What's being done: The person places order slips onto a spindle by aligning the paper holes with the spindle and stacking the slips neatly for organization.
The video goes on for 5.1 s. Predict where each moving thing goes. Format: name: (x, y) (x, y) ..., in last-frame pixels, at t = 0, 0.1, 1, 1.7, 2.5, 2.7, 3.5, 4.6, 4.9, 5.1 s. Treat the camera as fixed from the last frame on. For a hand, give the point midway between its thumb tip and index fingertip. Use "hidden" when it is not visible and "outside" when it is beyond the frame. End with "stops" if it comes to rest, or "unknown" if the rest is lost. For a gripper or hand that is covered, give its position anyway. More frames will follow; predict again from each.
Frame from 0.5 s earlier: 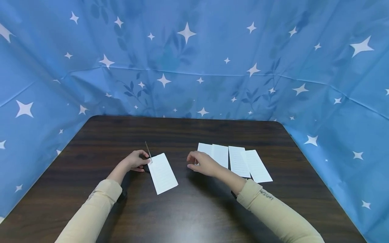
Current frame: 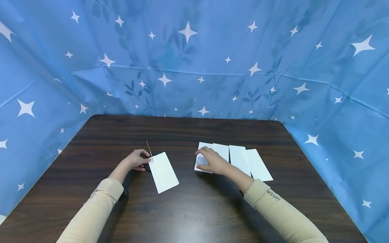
white lined order slip: (202, 157) (202, 157) (203, 156) (202, 156) (201, 156) (202, 156) (203, 156) (208, 144) (208, 144) (203, 141)
white lined order slip: (222, 153) (222, 153) (222, 153) (220, 166) (218, 169) (218, 169) (220, 170) (218, 162) stops
right hand: (199, 161) (201, 162) (209, 156) (207, 156) (207, 156) (208, 157) (208, 157) (213, 144) (216, 145) (209, 149)

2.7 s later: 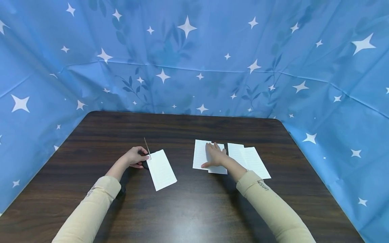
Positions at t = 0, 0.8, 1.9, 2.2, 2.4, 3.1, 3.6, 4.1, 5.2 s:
white lined order slip: (201, 155) (201, 154) (206, 143) (207, 142) (202, 139) (192, 148) (184, 148) (175, 144) (155, 147)
white lined order slip: (217, 169) (218, 169) (215, 160) stops
left hand: (150, 157) (150, 157) (150, 157) (150, 157) (150, 157) (150, 157) (144, 148) (141, 145) (145, 136)
right hand: (207, 155) (206, 155) (212, 142) (214, 143) (207, 147) (198, 156) (191, 157) (181, 153) (165, 156)

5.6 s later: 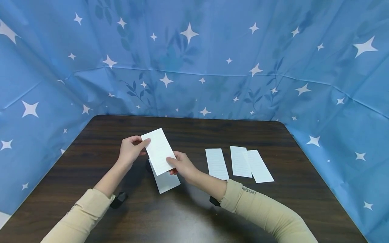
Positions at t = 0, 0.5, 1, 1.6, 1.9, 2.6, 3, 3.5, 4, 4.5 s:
white lined order slip: (159, 151) (160, 152) (160, 151) (160, 151) (160, 151) (161, 161) (162, 164) (163, 167) (163, 170) (164, 172)
left hand: (150, 142) (152, 140) (152, 141) (150, 139) (150, 139) (152, 148) (152, 151) (152, 153) (152, 157) (154, 158)
right hand: (168, 160) (168, 161) (169, 161) (168, 160) (169, 160) (172, 165) (174, 165) (175, 169) (176, 172) (179, 174)

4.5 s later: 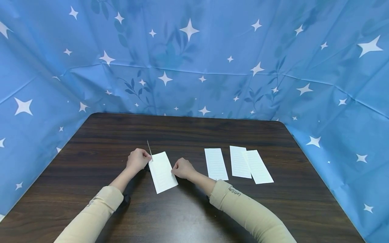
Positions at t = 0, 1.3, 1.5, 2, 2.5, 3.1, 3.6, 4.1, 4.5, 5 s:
right hand: (178, 174) (176, 171) (176, 171) (178, 171) (180, 170) (190, 169) (201, 170) (209, 167) (216, 163) (220, 163)

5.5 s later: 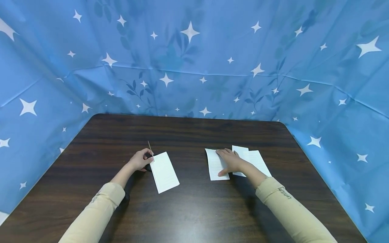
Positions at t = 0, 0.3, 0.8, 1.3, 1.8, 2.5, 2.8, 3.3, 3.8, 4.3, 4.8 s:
white lined order slip: (216, 165) (215, 165) (215, 161) (213, 160) (215, 160) (210, 160) (207, 160) (199, 162) (192, 162) (182, 158) (171, 156)
left hand: (156, 158) (155, 158) (155, 159) (155, 159) (155, 159) (154, 159) (154, 158) (152, 158) (149, 156) (146, 148) (146, 144)
right hand: (220, 163) (218, 162) (220, 155) (222, 151) (220, 156) (215, 156) (212, 155) (204, 156) (197, 155) (187, 151) (176, 149)

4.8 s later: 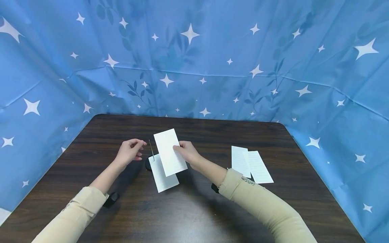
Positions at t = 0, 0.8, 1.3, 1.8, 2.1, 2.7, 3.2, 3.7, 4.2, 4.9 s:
white lined order slip: (170, 153) (161, 150) (160, 150) (159, 150) (160, 150) (159, 153) (161, 161) (162, 168) stops
left hand: (146, 143) (152, 139) (151, 140) (150, 140) (150, 140) (150, 143) (150, 150) (151, 157) (152, 162) (152, 161)
right hand: (176, 148) (167, 145) (165, 145) (165, 145) (165, 146) (165, 150) (169, 158) (171, 165) (172, 168) (176, 168)

